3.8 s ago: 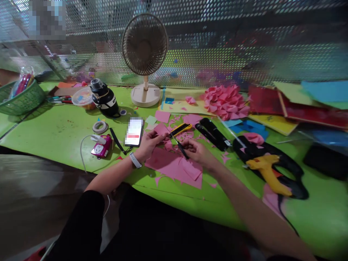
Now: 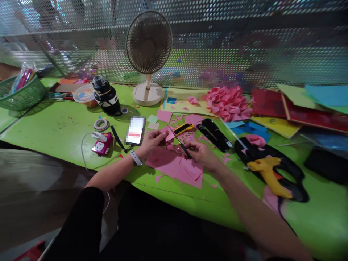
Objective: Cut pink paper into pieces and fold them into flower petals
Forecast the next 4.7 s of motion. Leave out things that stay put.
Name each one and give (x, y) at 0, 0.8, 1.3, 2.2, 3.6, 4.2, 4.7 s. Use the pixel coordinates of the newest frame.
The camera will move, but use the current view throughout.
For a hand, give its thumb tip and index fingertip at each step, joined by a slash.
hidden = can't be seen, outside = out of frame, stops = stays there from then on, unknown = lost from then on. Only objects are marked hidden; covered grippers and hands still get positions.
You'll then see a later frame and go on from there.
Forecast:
black-handled scissors: (183, 147) (180, 149) (203, 137) (205, 150) (222, 152) stops
small pink paper piece: (167, 134) (167, 136) (161, 133) (173, 119) (182, 151) (184, 148) (185, 149)
curved pink paper offcut: hidden hidden (169, 142) (176, 139) stops
left hand: (169, 133)/(166, 138) (167, 133)/(168, 125) (164, 128)/(163, 126) (178, 119)/(175, 120) (185, 154)/(185, 153) (185, 149)/(186, 147) (185, 152)/(185, 149)
right hand: (178, 150)/(182, 151) (176, 153)/(181, 153) (195, 140)/(196, 140) (199, 147)/(201, 147) (188, 154)/(186, 154) (209, 140)/(206, 141) (195, 144)/(192, 145)

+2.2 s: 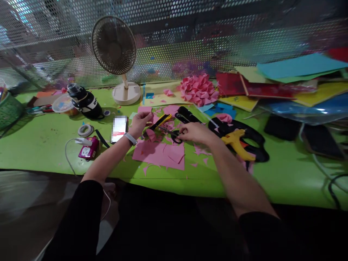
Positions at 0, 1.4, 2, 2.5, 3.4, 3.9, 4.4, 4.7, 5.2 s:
small pink paper piece: (151, 115) (162, 141) (163, 138) stops
left hand: (154, 113)/(152, 115) (164, 143)/(165, 143) (163, 139)/(165, 138) (164, 142)/(165, 140) (162, 137)/(162, 137) (165, 142)/(165, 142) (164, 141)/(163, 144) (165, 141)/(164, 144) (165, 143)/(166, 141)
right hand: (178, 135)/(180, 135) (168, 143)/(166, 144) (184, 127)/(182, 128) (173, 133)/(171, 134) (170, 138)/(168, 140) (170, 139)/(170, 142) (167, 140)/(168, 141) (166, 139)/(170, 142) (166, 140)/(170, 144)

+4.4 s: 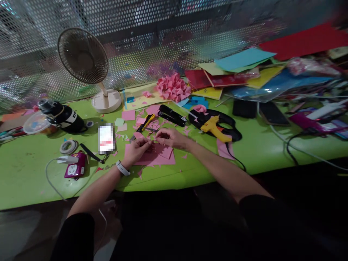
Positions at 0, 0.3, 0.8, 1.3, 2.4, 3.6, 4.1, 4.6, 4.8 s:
right hand: (155, 141)/(157, 142) (154, 140)/(158, 143) (154, 141)/(159, 144) (155, 140)/(162, 142) (167, 123)/(167, 129) (163, 130)/(164, 133) (157, 136)/(158, 139) (151, 148)/(151, 150) (152, 149)/(154, 148)

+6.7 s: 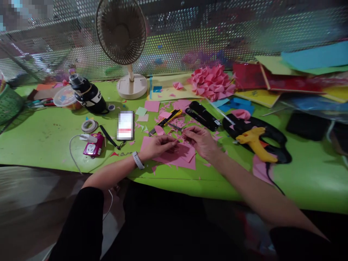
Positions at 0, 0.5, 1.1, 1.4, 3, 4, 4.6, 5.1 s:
small pink paper piece: (180, 140) (178, 137) (175, 131) (176, 132) (183, 156) (185, 154) (184, 152) (186, 158)
black stapler: (203, 116) (203, 116) (203, 116) (203, 116) (203, 116) (203, 116) (216, 107) (199, 110)
yellow and black utility knife: (169, 119) (169, 119) (169, 119) (169, 119) hidden (161, 115) stops
left hand: (179, 144)/(179, 143) (176, 141)/(176, 141) (174, 137)/(173, 136) (174, 137)/(174, 135) (182, 159)/(186, 160) (182, 156)/(184, 157) (181, 154)/(183, 154) (182, 163)/(189, 161)
right hand: (183, 133)/(186, 132) (186, 129)/(189, 129) (194, 121)/(194, 122) (184, 132)/(183, 129) unknown

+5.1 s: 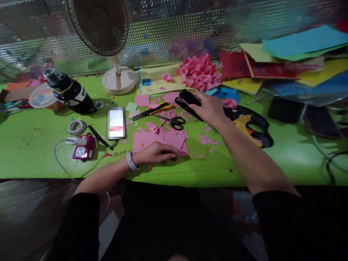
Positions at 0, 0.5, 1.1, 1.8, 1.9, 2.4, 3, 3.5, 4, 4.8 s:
small pink paper piece: (180, 153) (150, 110) (175, 147) (168, 133) (168, 133) (158, 122) (163, 128) (163, 130) stops
black stapler: (190, 103) (182, 106) (185, 105) (190, 108) stops
left hand: (176, 158)/(183, 155) (148, 113)/(152, 111) (173, 150)/(178, 149) (166, 137)/(170, 135) (165, 137)/(169, 135) (158, 124)/(160, 122) (162, 131)/(162, 128) (163, 133)/(163, 131) stops
right hand: (190, 105)/(190, 94) (181, 108)/(178, 104) (183, 112)/(188, 97) (152, 100)/(153, 98) (153, 99)/(153, 98) (171, 119)/(170, 116) (166, 129)/(166, 126) (166, 133)/(163, 127) (166, 135)/(164, 130) (164, 136)/(161, 135)

